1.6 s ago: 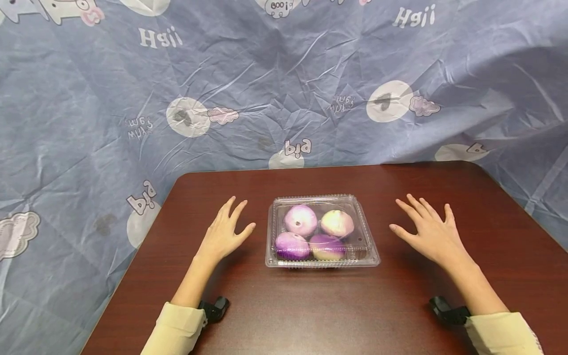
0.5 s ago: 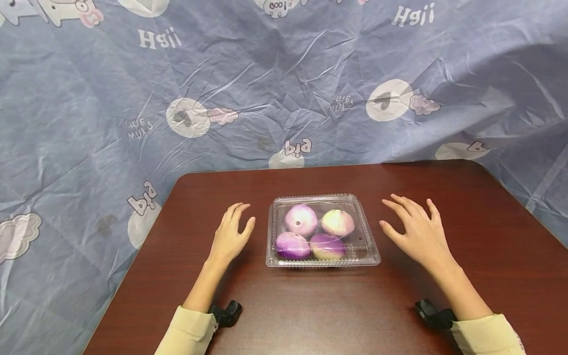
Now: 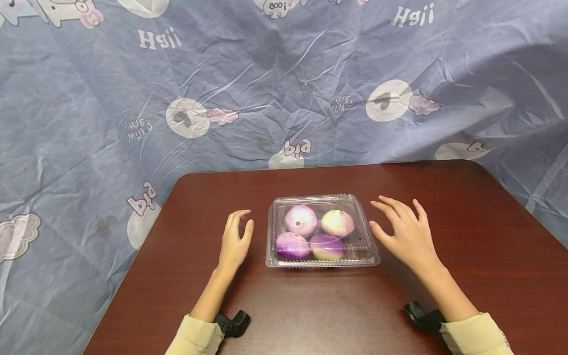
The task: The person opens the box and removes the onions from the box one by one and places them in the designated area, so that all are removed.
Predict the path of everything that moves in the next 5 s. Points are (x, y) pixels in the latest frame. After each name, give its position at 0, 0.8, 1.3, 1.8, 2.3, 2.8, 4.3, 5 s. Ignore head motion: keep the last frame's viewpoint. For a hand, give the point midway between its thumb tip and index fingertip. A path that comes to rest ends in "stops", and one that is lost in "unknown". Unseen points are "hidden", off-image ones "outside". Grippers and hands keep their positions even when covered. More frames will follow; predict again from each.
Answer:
left hand: (258, 217) (264, 224) (276, 227) stops
right hand: (379, 214) (360, 216) (337, 221) (302, 237) (283, 250) stops

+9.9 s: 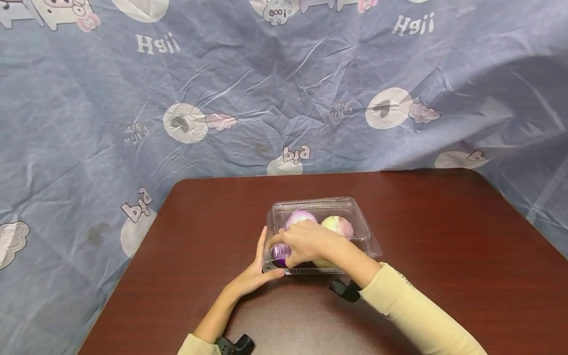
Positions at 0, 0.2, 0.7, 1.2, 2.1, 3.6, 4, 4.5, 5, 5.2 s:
clear plastic clamshell box: (320, 236) (320, 235) (319, 234) (319, 232) (315, 231) (316, 219) (315, 218) (316, 224) stops
right hand: (285, 255) (283, 252) (280, 238) (286, 230) (335, 197) (356, 193) (356, 194) (354, 201) (360, 204) (365, 204)

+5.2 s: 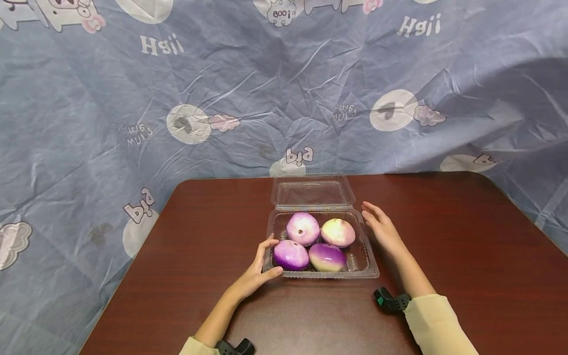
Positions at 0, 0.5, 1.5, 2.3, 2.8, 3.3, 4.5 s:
purple and cream onion: (327, 257) (327, 257) (327, 257) (327, 258) (330, 251) (349, 234) (391, 217)
left hand: (287, 256) (282, 246) stops
right hand: (370, 207) (362, 214) (332, 249) (328, 256) (334, 249) (354, 234) (395, 218)

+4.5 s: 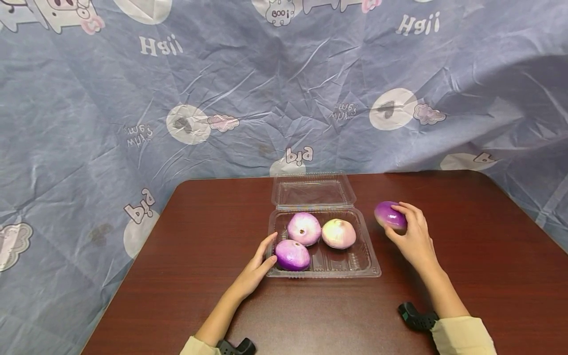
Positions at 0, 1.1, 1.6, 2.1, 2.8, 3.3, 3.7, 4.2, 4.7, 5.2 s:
right hand: (395, 217) (402, 220) (400, 220) (401, 216) (382, 214) (353, 223) (341, 226) (337, 231) (339, 231) (343, 231)

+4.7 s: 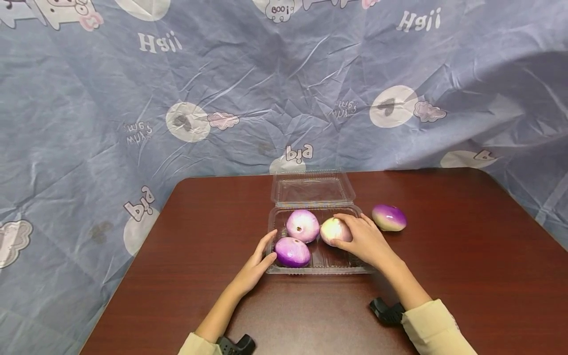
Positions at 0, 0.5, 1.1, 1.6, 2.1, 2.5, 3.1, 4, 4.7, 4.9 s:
pale yellow-pink onion: (337, 232) (339, 230) (352, 226) (379, 213) (409, 205) (422, 209) (422, 219) (420, 219) stops
right hand: (339, 229) (343, 229) (357, 224) (385, 209) (416, 202) (431, 205) (430, 214) (430, 213) (424, 205) (419, 203)

